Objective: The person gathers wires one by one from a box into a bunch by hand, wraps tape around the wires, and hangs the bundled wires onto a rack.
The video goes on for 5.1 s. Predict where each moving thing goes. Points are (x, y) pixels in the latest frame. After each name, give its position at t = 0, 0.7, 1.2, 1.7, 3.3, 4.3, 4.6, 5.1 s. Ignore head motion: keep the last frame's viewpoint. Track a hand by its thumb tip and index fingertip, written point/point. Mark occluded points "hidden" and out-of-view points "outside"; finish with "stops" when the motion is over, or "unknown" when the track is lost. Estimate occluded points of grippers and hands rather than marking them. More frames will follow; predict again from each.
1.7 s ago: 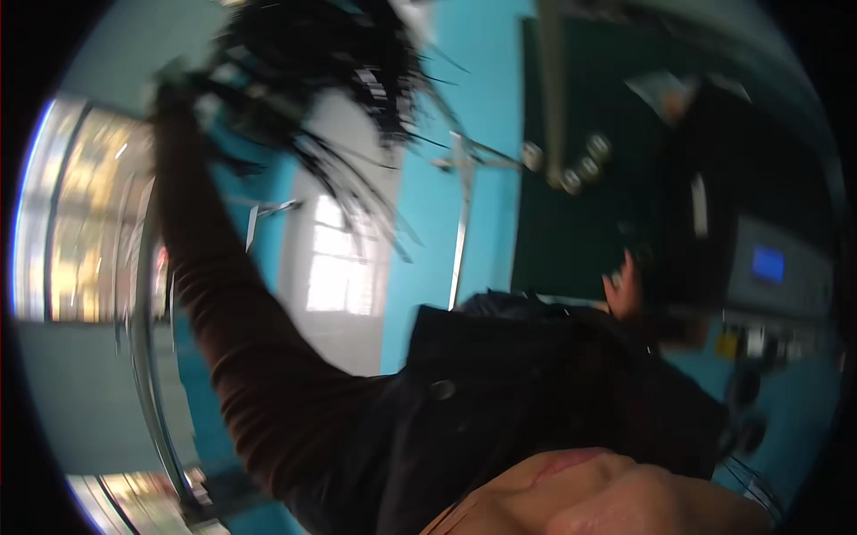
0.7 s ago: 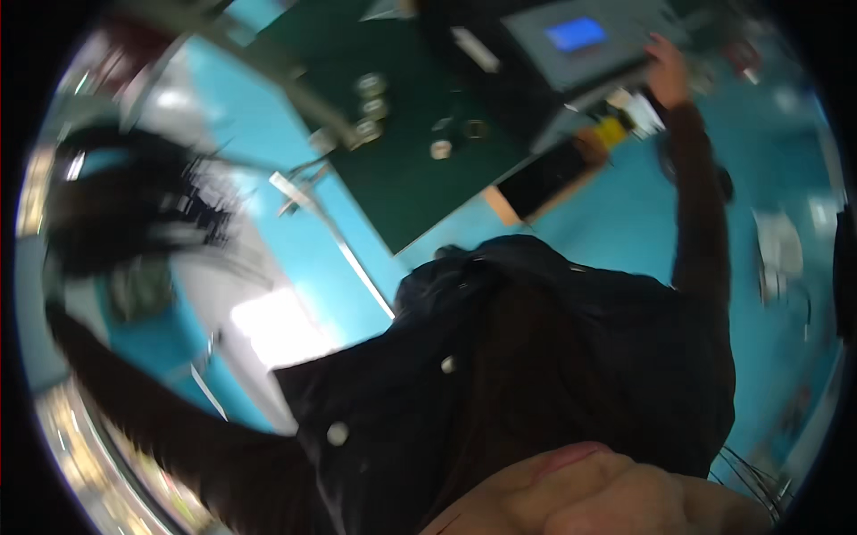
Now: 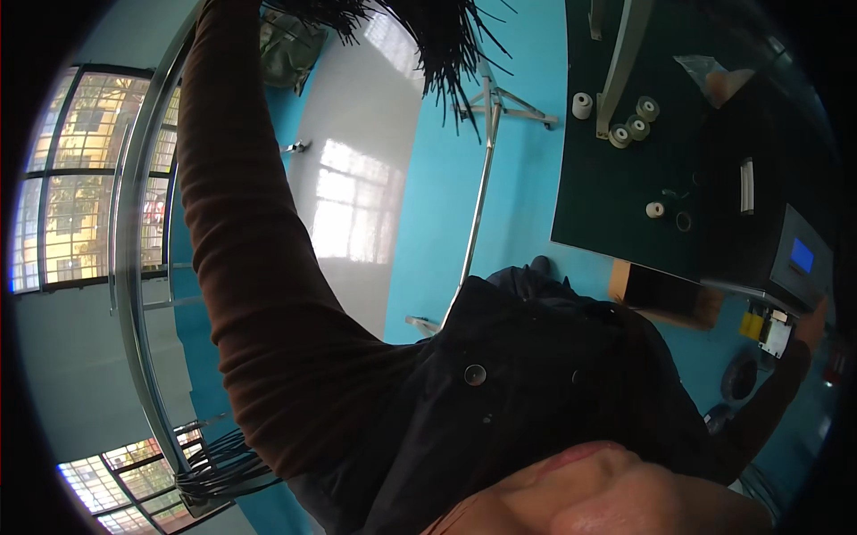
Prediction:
bunch of black wires: hidden hidden hidden hidden (699, 294) (651, 278) (616, 282) (592, 299)
left hand: outside (485, 30)/outside (529, 330)/(519, 313) (514, 353)/(506, 346) (693, 311)/(703, 294) (644, 289)/(640, 286) (610, 289)/(609, 289) (580, 306)/(594, 292)
right hand: (813, 314)/(823, 294) (810, 368)/(824, 354) (696, 367)/(695, 357) (651, 341)/(647, 340) (674, 288)/(667, 281) (649, 281)/(648, 280) (648, 287)/(650, 276) (721, 293)/(714, 282)

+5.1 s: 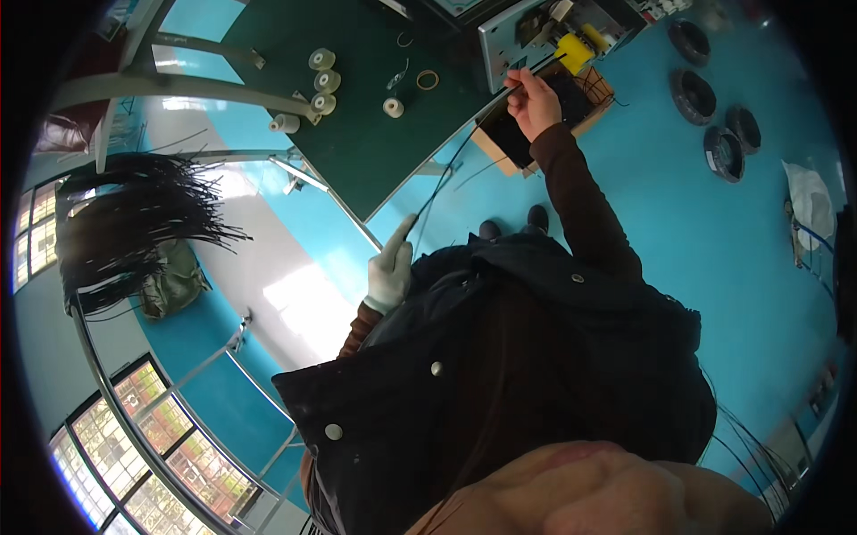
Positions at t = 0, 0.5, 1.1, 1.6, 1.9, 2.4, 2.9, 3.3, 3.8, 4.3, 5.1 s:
bunch of black wires: (411, 227) (408, 203) (459, 144) (467, 177) (444, 206) (470, 215) (455, 220) (437, 206) (455, 188) (430, 205) (436, 225)
left hand: (405, 245)/(408, 221) (411, 205)/(429, 198) (467, 143)/(472, 134) (466, 168)/(481, 174) (445, 203)/(459, 192) (463, 215)/(478, 209) (455, 220)/(472, 209) (441, 204)/(459, 195) (457, 189)/(466, 182) (433, 199)/(447, 195) (448, 219)/(462, 217)
right hand: (525, 72)/(510, 73) (512, 96)/(498, 101) (479, 160)/(475, 169) (481, 193)/(485, 199) (518, 113)/(511, 103) (453, 189)/(451, 197) (526, 67)/(518, 70) (481, 147)/(484, 157) (455, 205)/(460, 202) (526, 101)/(531, 91) (519, 73)/(510, 75)

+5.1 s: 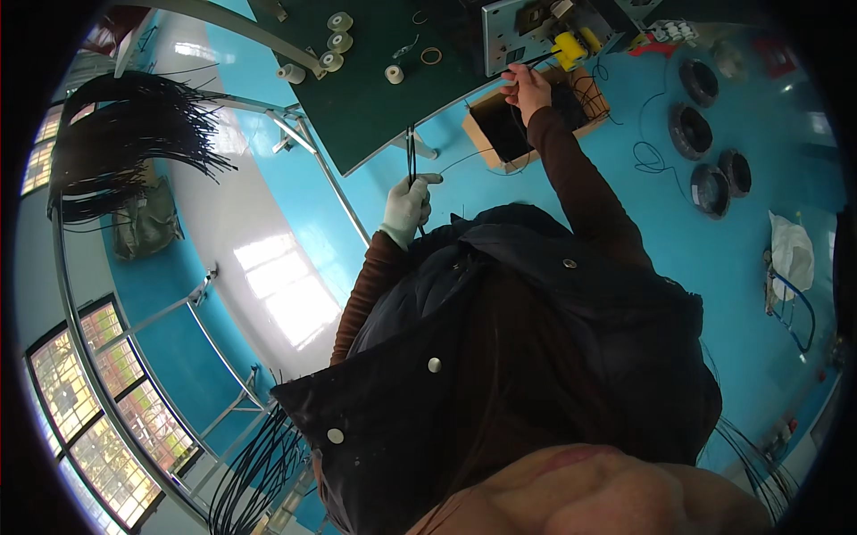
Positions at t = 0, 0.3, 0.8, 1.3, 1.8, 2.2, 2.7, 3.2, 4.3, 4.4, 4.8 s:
bunch of black wires: (411, 185) (413, 181) (424, 166) (399, 176) (401, 188) (401, 185) (414, 152) (422, 148) (398, 183) (400, 178) (430, 124)
left hand: (423, 180)/(437, 183) (423, 177)/(439, 180) (428, 156)/(441, 151) (409, 168)/(425, 176) (419, 182)/(430, 182) (416, 177)/(430, 176) (432, 140)/(444, 138) (429, 140)/(446, 145) (415, 177)/(428, 179) (416, 171)/(430, 173) (458, 102)/(459, 104)
right hand: (517, 64)/(509, 66) (506, 75)/(498, 78) (440, 176)/(446, 179) (492, 113)/(492, 107) (510, 61)/(499, 66) (478, 91)/(473, 100) (461, 135)/(462, 146) (443, 200)/(449, 195) (447, 115)/(446, 122) (440, 134)/(442, 139) (449, 161)/(452, 164)

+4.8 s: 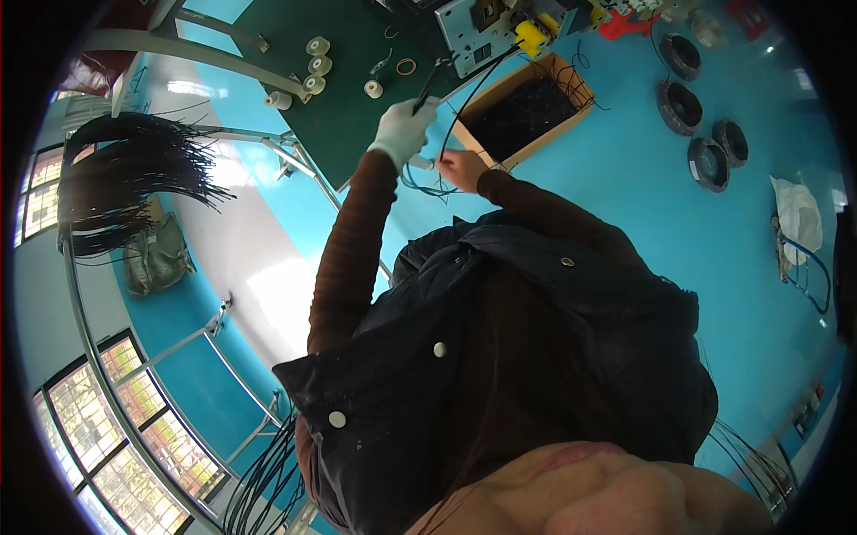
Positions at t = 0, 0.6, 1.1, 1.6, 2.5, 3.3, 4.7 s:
bunch of black wires: (408, 131) (422, 127) (361, 189) (387, 235) (389, 217) (381, 192) (391, 208)
left hand: (431, 106)/(434, 109) (419, 97)/(447, 108) (376, 170)/(373, 170) (399, 227)/(417, 231) (401, 205)/(418, 203) (391, 178)/(405, 193) (405, 194)/(422, 193)
right hand: (436, 166)/(439, 169) (436, 213)/(442, 211) (477, 119)/(476, 116) (486, 68)/(479, 62) (457, 108)/(455, 119) (469, 123)/(472, 119) (460, 92)/(457, 99)

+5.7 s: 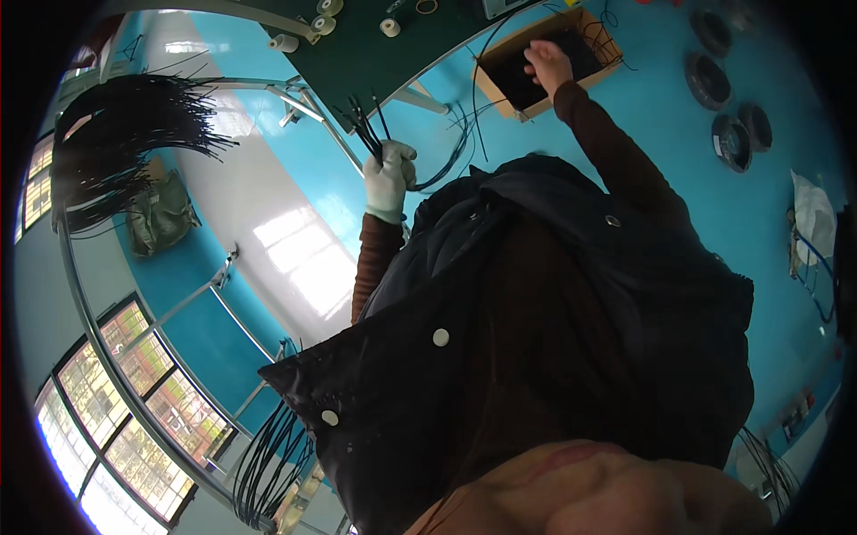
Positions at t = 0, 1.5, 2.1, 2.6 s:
bunch of black wires: (383, 160) (405, 126) (406, 127) (409, 148)
left hand: (391, 143)/(408, 155) (418, 113)/(431, 108) (423, 119)/(436, 131) (427, 131)/(440, 133)
right hand: (526, 49)/(528, 45) (459, 116)/(466, 121) (484, 100)/(480, 98) (517, 7)/(513, 2)

